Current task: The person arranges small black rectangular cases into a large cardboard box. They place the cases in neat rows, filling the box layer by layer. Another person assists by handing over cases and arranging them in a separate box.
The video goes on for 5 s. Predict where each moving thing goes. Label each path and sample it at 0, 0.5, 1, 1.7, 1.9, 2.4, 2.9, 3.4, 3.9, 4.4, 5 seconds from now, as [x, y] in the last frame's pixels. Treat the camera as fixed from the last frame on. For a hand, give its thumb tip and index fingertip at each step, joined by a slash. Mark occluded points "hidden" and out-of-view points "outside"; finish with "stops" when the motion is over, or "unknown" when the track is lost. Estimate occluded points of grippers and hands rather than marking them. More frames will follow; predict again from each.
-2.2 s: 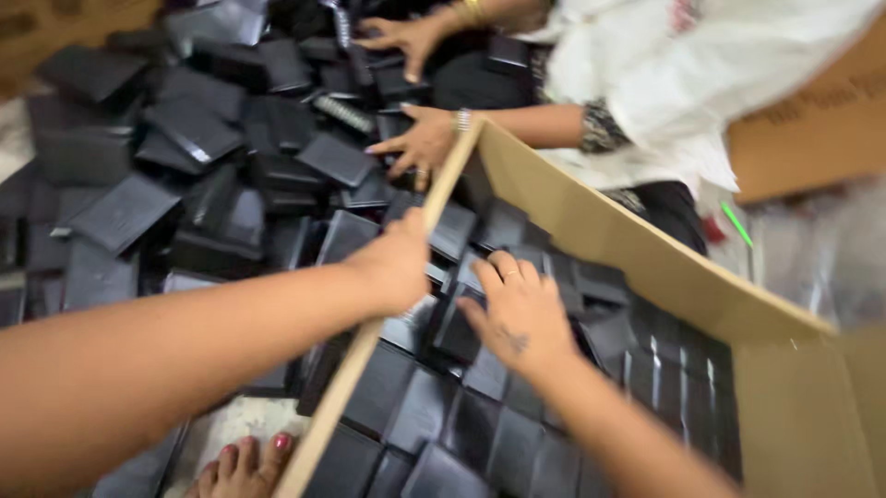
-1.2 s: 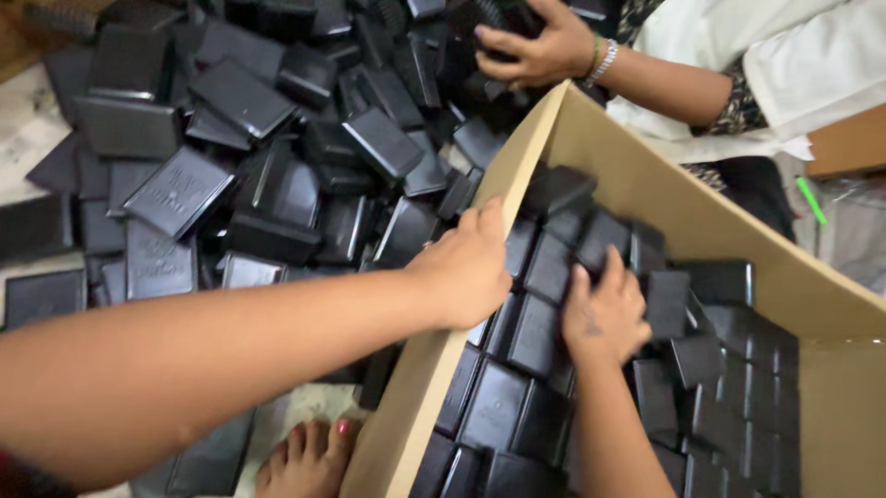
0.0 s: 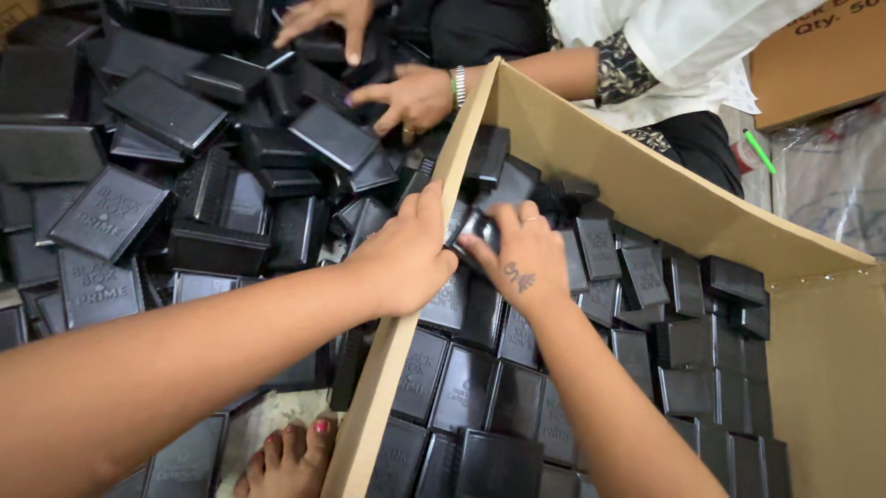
large open cardboard box: [609, 318] [552, 333] stops
small black case: [498, 466] [498, 466] [498, 466] [478, 411] [475, 403] [467, 382] [445, 317] [461, 333] [463, 348] [463, 348] hidden
small black case: hidden hidden hidden hidden hidden [605, 317] [605, 317] [605, 317] [605, 317] [636, 313] [628, 297]
small black case: hidden hidden hidden hidden hidden [660, 377] [660, 377] [660, 377] [637, 362] hidden hidden
left hand: [449, 257]/[432, 182] [515, 379]/[530, 283] [504, 361]/[494, 271] [514, 286]/[528, 244] [510, 324]/[538, 267] [532, 332]/[534, 302] [514, 279]/[526, 246] [563, 383]/[573, 288] [559, 390]/[563, 313] [611, 344]/[624, 296] [639, 333]/[630, 279]
right hand: [469, 244]/[499, 221] [533, 279]/[551, 255] [651, 324]/[695, 315] [541, 314]/[562, 291] [577, 317]/[598, 309] [520, 389]/[539, 347] [506, 313]/[538, 278] [555, 344]/[567, 310] [586, 392]/[598, 363] [637, 405]/[634, 353] [659, 338]/[687, 300]

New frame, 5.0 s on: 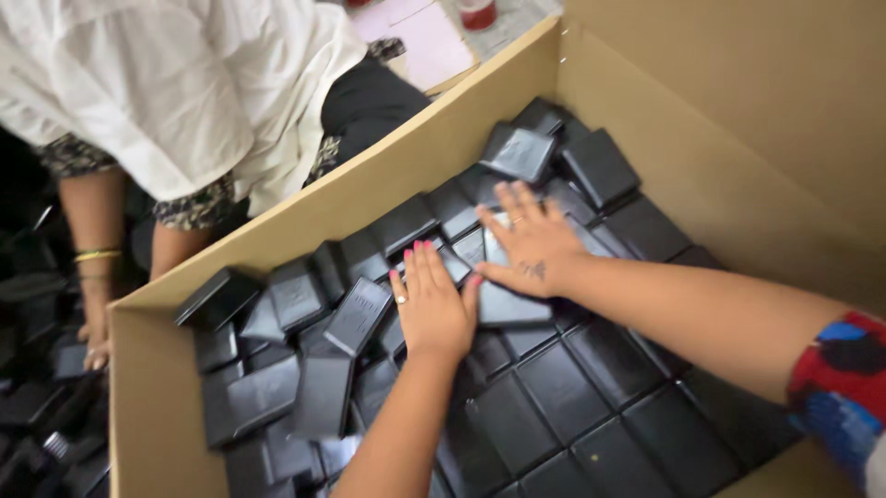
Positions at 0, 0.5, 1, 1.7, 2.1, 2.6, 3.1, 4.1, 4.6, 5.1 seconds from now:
small black case: [440, 266] [445, 284] hidden hidden hidden hidden hidden hidden hidden hidden
small black case: hidden hidden hidden [482, 353] [478, 256] [462, 248] [393, 277] stops
small black case: hidden hidden hidden hidden [528, 243] [520, 248] [528, 201] [454, 253] [437, 263] [437, 263]
left hand: [477, 281]/[428, 251] [464, 306]/[460, 253] [494, 310]/[461, 261] [551, 401]/[492, 341] [555, 312]/[499, 272] [569, 308]/[502, 254] [572, 313]/[519, 257] [430, 363]/[376, 320] stops
right hand: [485, 273]/[482, 211] [530, 346]/[479, 286] [521, 330]/[514, 256] [481, 259]/[465, 218] [534, 261]/[512, 224] [526, 272]/[518, 233] [564, 192]/[568, 167] [473, 219]/[497, 180] [532, 201]/[543, 150] [528, 205]/[543, 168]

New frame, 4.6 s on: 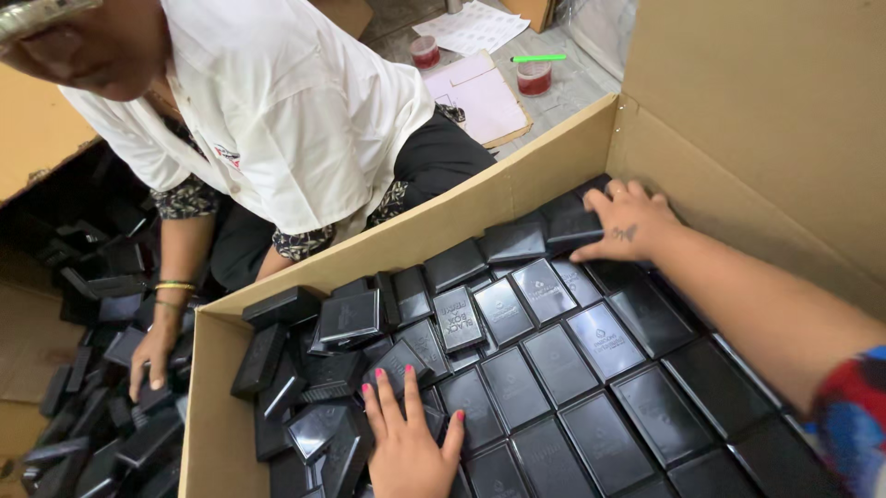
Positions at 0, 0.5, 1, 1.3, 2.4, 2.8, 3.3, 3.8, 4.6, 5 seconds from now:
left hand: [459, 414]/[405, 363] [463, 412]/[411, 360] [463, 413]/[413, 362] [462, 413]/[413, 365] [522, 435]/[482, 380] [538, 477]/[503, 410] [540, 467]/[506, 419] [518, 248]/[521, 227] [455, 357]/[414, 317] [454, 297]/[436, 264]
right hand: [578, 257]/[591, 210] [574, 261]/[590, 227] [578, 269]/[571, 230] [599, 248]/[609, 216] [621, 253]/[640, 228] [590, 240]/[587, 213] [589, 225]/[598, 188] [592, 289]/[579, 258] [471, 275]/[486, 224] [455, 261]/[470, 232]

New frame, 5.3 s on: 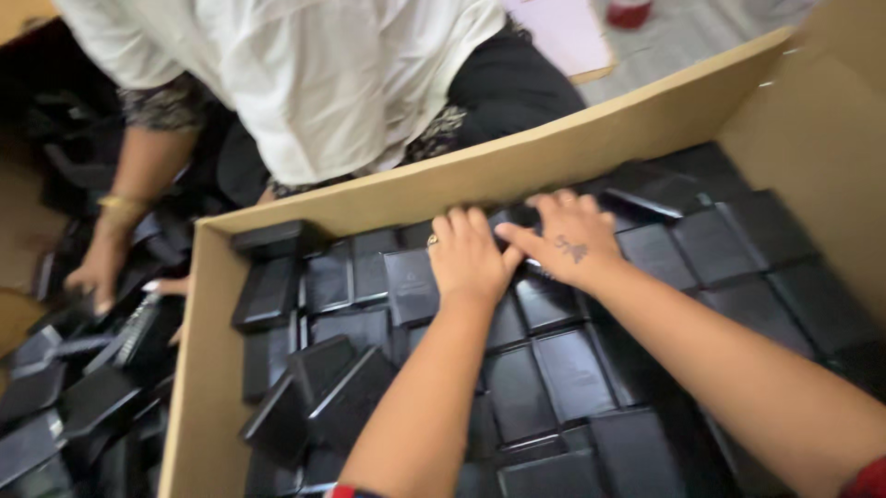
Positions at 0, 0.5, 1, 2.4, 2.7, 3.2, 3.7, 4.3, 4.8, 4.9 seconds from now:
small black case: [651, 194] [651, 194] [663, 197] [597, 194] [552, 205] [507, 230] stops
small black case: hidden [630, 453] [630, 453] [630, 453] [630, 453] [615, 469] [640, 259] [655, 293] hidden hidden
left hand: [528, 242]/[480, 218] [480, 220]/[442, 225] [538, 272]/[501, 223] [568, 313]/[551, 240] [569, 317]/[554, 234] [572, 317]/[542, 231] [520, 429]/[521, 420] [509, 404]/[514, 377] [550, 413]/[551, 411] [556, 416]/[551, 420]
right hand: [517, 228]/[541, 193] [523, 190]/[547, 166] [556, 207]/[574, 199] [600, 168]/[644, 189] [569, 204]/[591, 219] outside/[569, 465] [576, 239]/[568, 180] [595, 265]/[596, 209] [594, 361]/[572, 284] [582, 399]/[543, 330]

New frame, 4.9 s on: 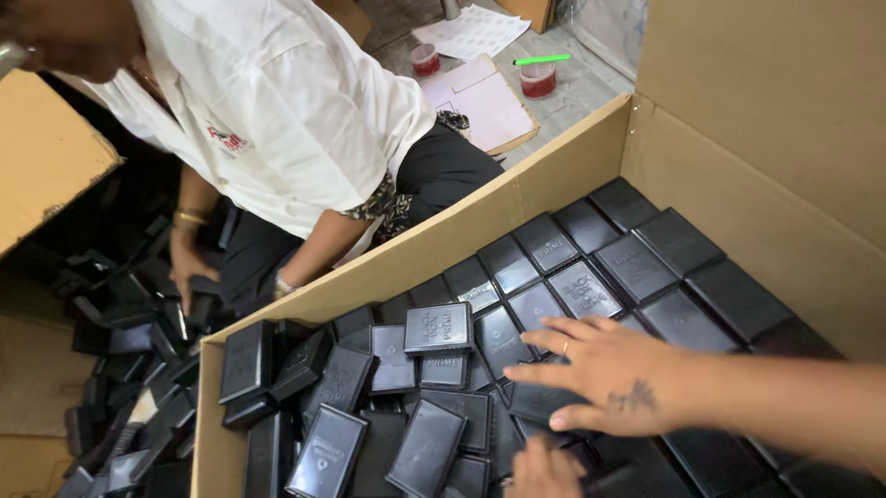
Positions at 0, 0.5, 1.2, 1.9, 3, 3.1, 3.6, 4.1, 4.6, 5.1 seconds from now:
small black case: [547, 401] [596, 195] [621, 167] hidden hidden hidden hidden hidden hidden hidden
left hand: [566, 454]/[561, 459] [628, 437]/[603, 426] [499, 354]/[468, 284] outside/[240, 493] outside/[298, 444] outside/[304, 442] outside outside outside outside
right hand: [565, 428]/[521, 370] [574, 221]/[594, 174] [589, 197]/[627, 126] outside outside/[525, 441] outside/[493, 476] outside outside outside/[506, 484] outside

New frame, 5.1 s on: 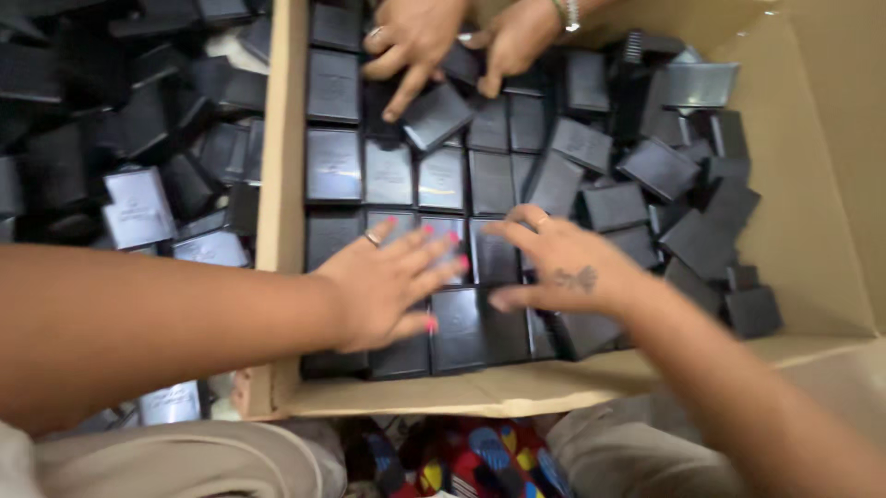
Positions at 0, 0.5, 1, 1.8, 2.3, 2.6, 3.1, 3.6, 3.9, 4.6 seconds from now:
left hand: [428, 323]/[462, 262] [547, 275]/[535, 188] [602, 296]/[615, 218] [591, 334]/[579, 244] [582, 210]/[536, 163] [620, 241]/[569, 209] [645, 352]/[639, 269] [634, 359]/[630, 274] [630, 359]/[634, 296] [556, 294]/[563, 233]
right hand: [510, 320]/[491, 235] [575, 327]/[512, 313] [661, 352]/[613, 286] [600, 263]/[599, 211] [589, 294]/[597, 257] [626, 310]/[611, 264] [659, 246]/[672, 187] [676, 334]/[660, 289] [655, 272]/[660, 250] [601, 248]/[597, 190]

